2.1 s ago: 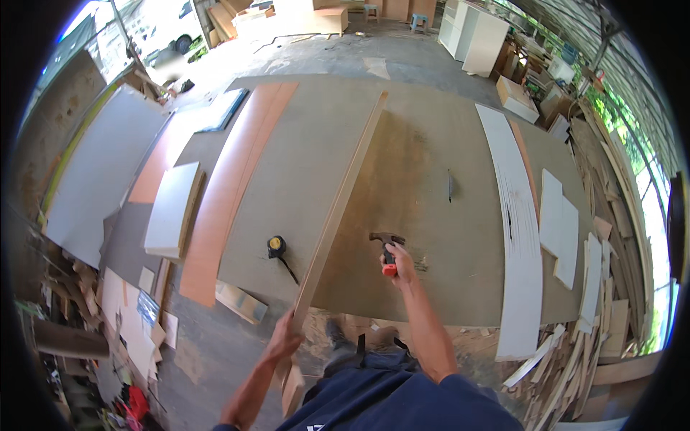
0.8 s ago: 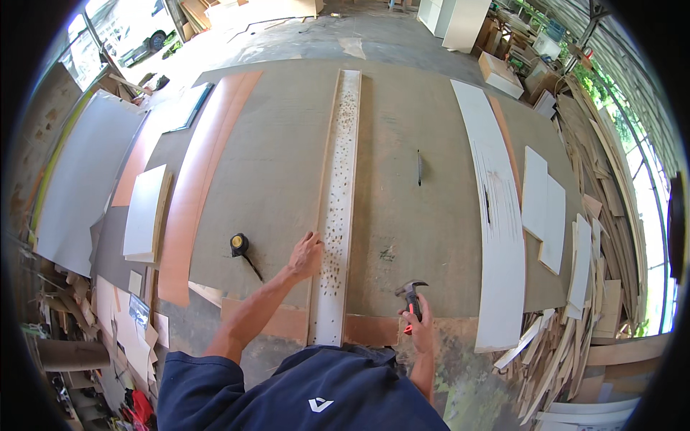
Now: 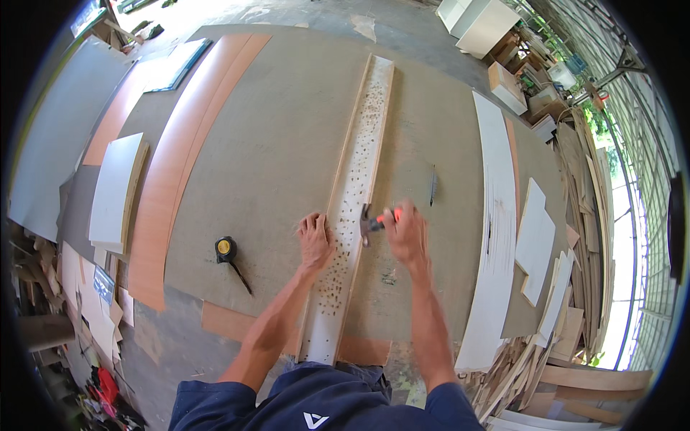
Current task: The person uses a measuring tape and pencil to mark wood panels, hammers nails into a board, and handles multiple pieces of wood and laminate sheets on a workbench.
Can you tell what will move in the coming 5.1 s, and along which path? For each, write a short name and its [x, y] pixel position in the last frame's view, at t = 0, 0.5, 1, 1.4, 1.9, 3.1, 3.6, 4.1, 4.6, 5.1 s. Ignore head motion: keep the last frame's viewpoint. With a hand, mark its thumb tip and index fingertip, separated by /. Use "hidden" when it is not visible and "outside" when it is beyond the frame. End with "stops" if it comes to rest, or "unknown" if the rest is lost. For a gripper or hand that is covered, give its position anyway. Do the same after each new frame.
claw hammer with red and black handle: [378, 222] [348, 194] [409, 242] [423, 295] [395, 350] [407, 316] [406, 314] [404, 314] [405, 314] [387, 261]
left hand: [328, 230]/[324, 216] [333, 234]/[327, 218] [341, 235]/[338, 220] [382, 286]/[383, 284] [356, 346]/[359, 334] [339, 239]/[339, 236] [338, 240]/[340, 237] [337, 231]/[339, 228] [346, 214]/[347, 209] [347, 216]/[349, 209]
right hand: [387, 210]/[398, 210] [342, 173]/[349, 171] [440, 228]/[442, 229] [460, 281]/[462, 278] [402, 326]/[405, 325] [402, 329]/[397, 322] [398, 329]/[395, 320] [397, 330]/[393, 321] [397, 329]/[394, 323] [383, 273]/[388, 276]

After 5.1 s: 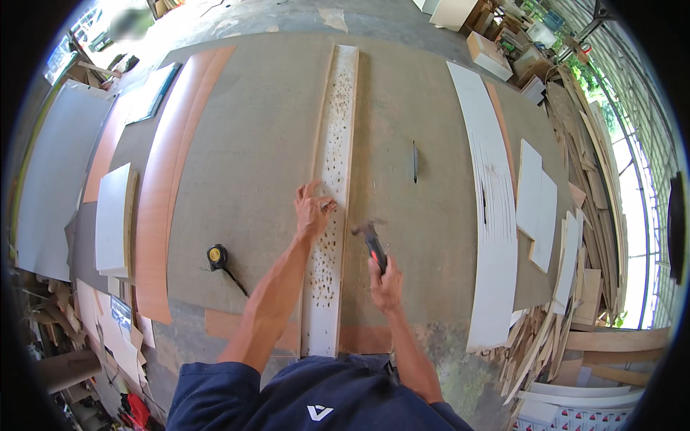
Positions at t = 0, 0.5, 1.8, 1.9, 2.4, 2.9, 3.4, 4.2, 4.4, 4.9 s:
long white speckled board with wooden edges: [333, 185] [333, 181] [330, 187] [330, 188] [297, 186] [271, 185] [269, 182] [244, 184] stops
claw hammer with red and black handle: [374, 246] [364, 212] [406, 273] [417, 286] [431, 297] [409, 290] [408, 301] stops
black and yellow tape measure: [217, 256] [217, 256] [217, 256] [217, 256] [217, 256] [217, 256] [213, 245] [117, 296] [145, 325] [129, 309]
left hand: [333, 207]/[333, 200] [335, 208]/[334, 201] [309, 258]/[301, 252] [307, 260]/[301, 258] [269, 251]/[267, 250] [244, 247]/[243, 245] [217, 254]/[203, 234] [121, 286]/[123, 280] [133, 323]/[141, 320] [122, 305]/[124, 303]
right hand: [372, 258]/[379, 261] [357, 229]/[367, 222] [402, 286]/[404, 287] [412, 298]/[413, 301] [426, 305]/[422, 312] [409, 298]/[405, 301] [376, 288]/[390, 282] [249, 285]/[260, 269] [251, 280]/[260, 265] [255, 283]/[261, 270]

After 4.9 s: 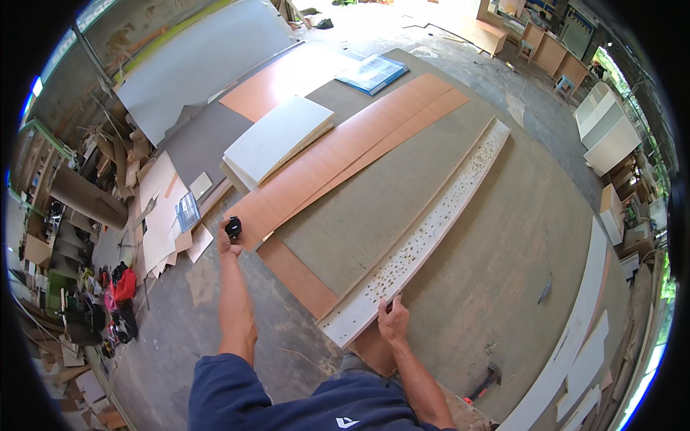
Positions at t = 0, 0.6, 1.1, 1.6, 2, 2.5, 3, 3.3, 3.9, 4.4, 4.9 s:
long white speckled board with wooden edges: [437, 226] [412, 208] [423, 205] [423, 205] [423, 205] [423, 205] [412, 193] [412, 196] [419, 199] [431, 196] [430, 194]
black and yellow tape measure: [233, 227] [246, 237] [283, 265] [463, 361] [495, 371] [551, 365] [555, 336] [554, 323] stops
left hand: [227, 218]/[229, 217] [239, 224]/[242, 225] [275, 257]/[286, 255] [457, 361]/[453, 349] [494, 364]/[491, 358] [449, 233]/[447, 231] [359, 274]/[331, 232] [356, 276]/[329, 236] [359, 281]/[335, 241] stops
right hand: [384, 301]/[394, 295] [356, 275]/[370, 271] [400, 324]/[417, 301] [451, 371]/[471, 351] [486, 373]/[503, 361] [538, 362]/[539, 359] [552, 335]/[552, 332] [551, 323]/[552, 320] stops

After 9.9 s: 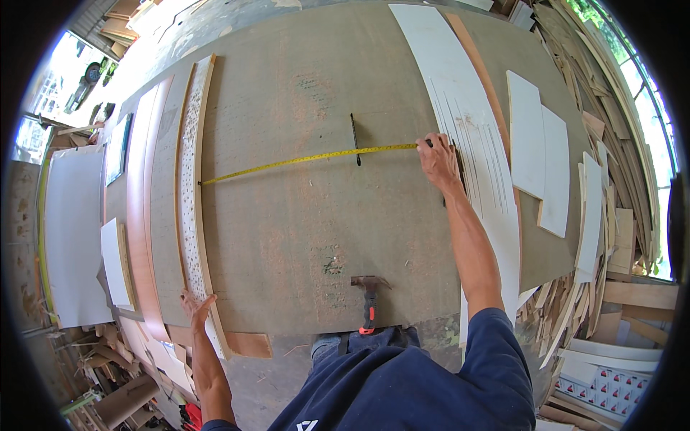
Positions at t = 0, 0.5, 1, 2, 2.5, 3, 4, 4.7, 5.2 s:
long white speckled board with wooden edges: [189, 189] [190, 189] [190, 189] [189, 189] [191, 190] [186, 216] [198, 209] [208, 207] [206, 209]
claw hammer with red and black handle: [369, 303] [369, 303] [369, 303] [369, 303] [369, 303] [369, 303] [369, 303] [395, 285] [241, 270]
black and yellow tape measure: [428, 144] [428, 143] [429, 143] [427, 144] [428, 144] [426, 226] [170, 299] stops
left hand: [215, 298]/[181, 290] [215, 298]/[181, 290] [215, 298]/[181, 290] [214, 299]/[181, 291] [217, 297]/[183, 288] [221, 290]/[190, 282] [240, 284]/[203, 277] [208, 236]/[188, 226] unknown
right hand: [421, 150]/[420, 143] [420, 149]/[420, 142] [420, 149]/[420, 142] [418, 149]/[418, 143] [424, 151]/[422, 142] [419, 226]/[422, 215] [188, 302]/[175, 294] [395, 292]/[411, 287] [253, 274]/[262, 273]

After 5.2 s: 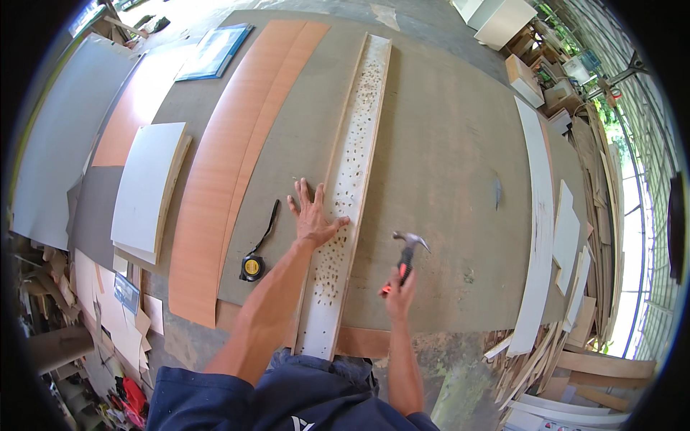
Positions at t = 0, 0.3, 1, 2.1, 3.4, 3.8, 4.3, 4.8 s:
long white speckled board with wooden edges: [349, 180] [348, 181] [352, 181] [350, 183] [352, 164] [354, 163] [354, 157] hidden
claw hammer with red and black handle: [404, 261] [383, 210] [375, 215] [388, 210] [376, 97] [369, 96] [376, 88] [377, 231]
right hand: [398, 268]/[399, 269] [372, 227]/[387, 217] [366, 229]/[382, 221] [370, 221]/[381, 217] [372, 109]/[381, 118] [369, 106]/[380, 111] [366, 101]/[377, 109] [372, 240]/[370, 249]

